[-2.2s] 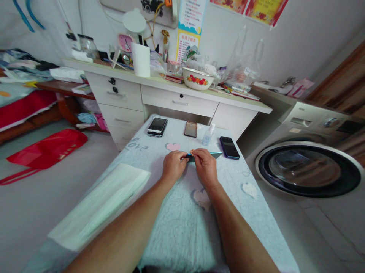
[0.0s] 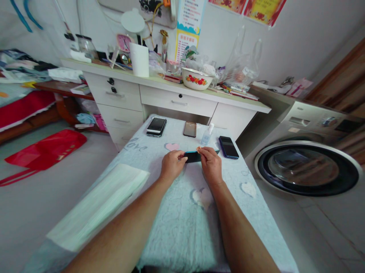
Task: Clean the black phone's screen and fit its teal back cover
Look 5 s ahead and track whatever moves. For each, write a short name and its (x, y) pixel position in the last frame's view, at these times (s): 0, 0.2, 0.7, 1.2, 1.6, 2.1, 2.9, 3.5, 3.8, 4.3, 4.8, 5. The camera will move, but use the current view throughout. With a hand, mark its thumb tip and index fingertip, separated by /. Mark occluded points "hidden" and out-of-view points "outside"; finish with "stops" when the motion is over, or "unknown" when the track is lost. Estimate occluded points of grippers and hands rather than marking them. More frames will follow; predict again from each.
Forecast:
small orange cleaning cloth: (199, 150) (201, 149) (195, 150) (195, 149) (202, 149) (206, 148) (202, 148) (207, 148) (209, 148) (210, 147) (213, 147) (214, 147)
right hand: (202, 153)/(196, 151) (204, 152)/(198, 150) (198, 154)/(191, 151) (198, 154)/(192, 151) (204, 152)/(199, 150) (209, 151)/(203, 149) (205, 151)/(200, 150) (210, 151)/(205, 149) (212, 151)/(207, 149) (214, 151)/(209, 149) (217, 150)/(211, 149) (217, 150)/(212, 149)

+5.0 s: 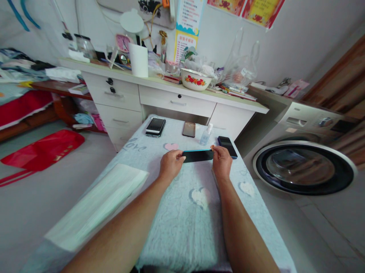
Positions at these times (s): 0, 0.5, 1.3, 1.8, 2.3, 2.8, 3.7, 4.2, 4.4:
teal-backed phone: (198, 156) (199, 156) (199, 156) (199, 156) (199, 156) (199, 155) (199, 162) (194, 166) (195, 166)
small orange cleaning cloth: (213, 147) (215, 148) (214, 170) (215, 168) (214, 170) (215, 168) (217, 159) (211, 169) (211, 169)
left hand: (183, 158)/(184, 157) (184, 158)/(185, 157) (184, 158)/(185, 158) (184, 158)/(184, 158) (184, 158)/(185, 159) (184, 158)/(184, 157) (180, 167)/(185, 166) (181, 167)/(182, 170) (185, 169)/(187, 173)
right hand: (216, 150)/(211, 149) (217, 149)/(214, 147) (218, 152)/(214, 151) (218, 150)/(216, 148) (218, 151)/(215, 151) (218, 148)/(216, 149) (219, 146)/(218, 148) (211, 154)/(211, 157) (212, 154)/(212, 158)

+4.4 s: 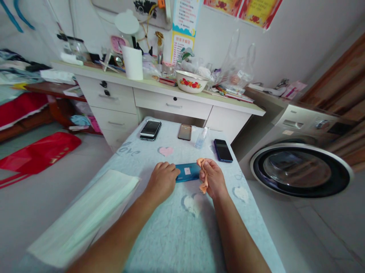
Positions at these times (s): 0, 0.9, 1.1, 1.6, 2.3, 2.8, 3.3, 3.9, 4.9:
small orange cleaning cloth: (203, 176) (195, 165) (199, 164) (197, 167) (193, 169) (193, 170) (193, 170) (192, 171) (199, 167)
left hand: (177, 176)/(179, 179) (196, 177)/(196, 180) (199, 181)/(199, 183) (179, 165)/(183, 161) (173, 163)/(178, 161) stops
right hand: (204, 161)/(204, 164) (198, 164)/(197, 167) (202, 161)/(202, 165) (199, 165)/(195, 166) (195, 170)/(190, 171) (196, 172)/(189, 171) (195, 171)/(190, 172) (194, 171)/(192, 172) (201, 168)/(196, 168)

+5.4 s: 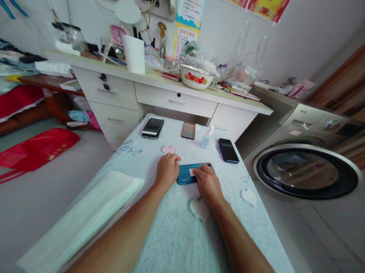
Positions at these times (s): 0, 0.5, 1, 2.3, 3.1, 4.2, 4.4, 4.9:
small orange cleaning cloth: (193, 172) (195, 172) (211, 166) (208, 165) (209, 164) (204, 164) (205, 163) (210, 163)
left hand: (176, 163)/(180, 162) (176, 164)/(180, 163) (177, 163)/(181, 163) (177, 164)/(181, 164) (191, 175)/(183, 166) (189, 186)/(183, 168) stops
right hand: (196, 173)/(192, 174) (198, 172)/(194, 173) (212, 166)/(207, 167) (209, 163)/(205, 166) (211, 163)/(207, 164) (206, 165)/(202, 166) (207, 164)/(203, 164) (211, 162)/(207, 163)

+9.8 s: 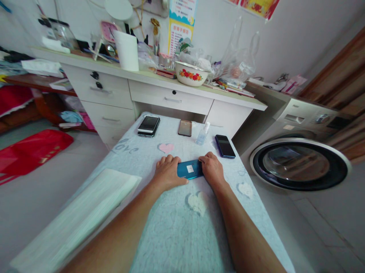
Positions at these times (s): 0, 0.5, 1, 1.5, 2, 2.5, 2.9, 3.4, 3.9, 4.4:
small orange cleaning cloth: (200, 159) (201, 163) (200, 160) (206, 159) (208, 161) (204, 163) (202, 161) (202, 160) (202, 163) (203, 159)
right hand: (202, 160)/(198, 161) (204, 163)/(200, 165) (201, 160)/(198, 161) (207, 158)/(204, 159) (209, 160)/(206, 162) (207, 163)/(203, 164) (204, 161)/(201, 163) stops

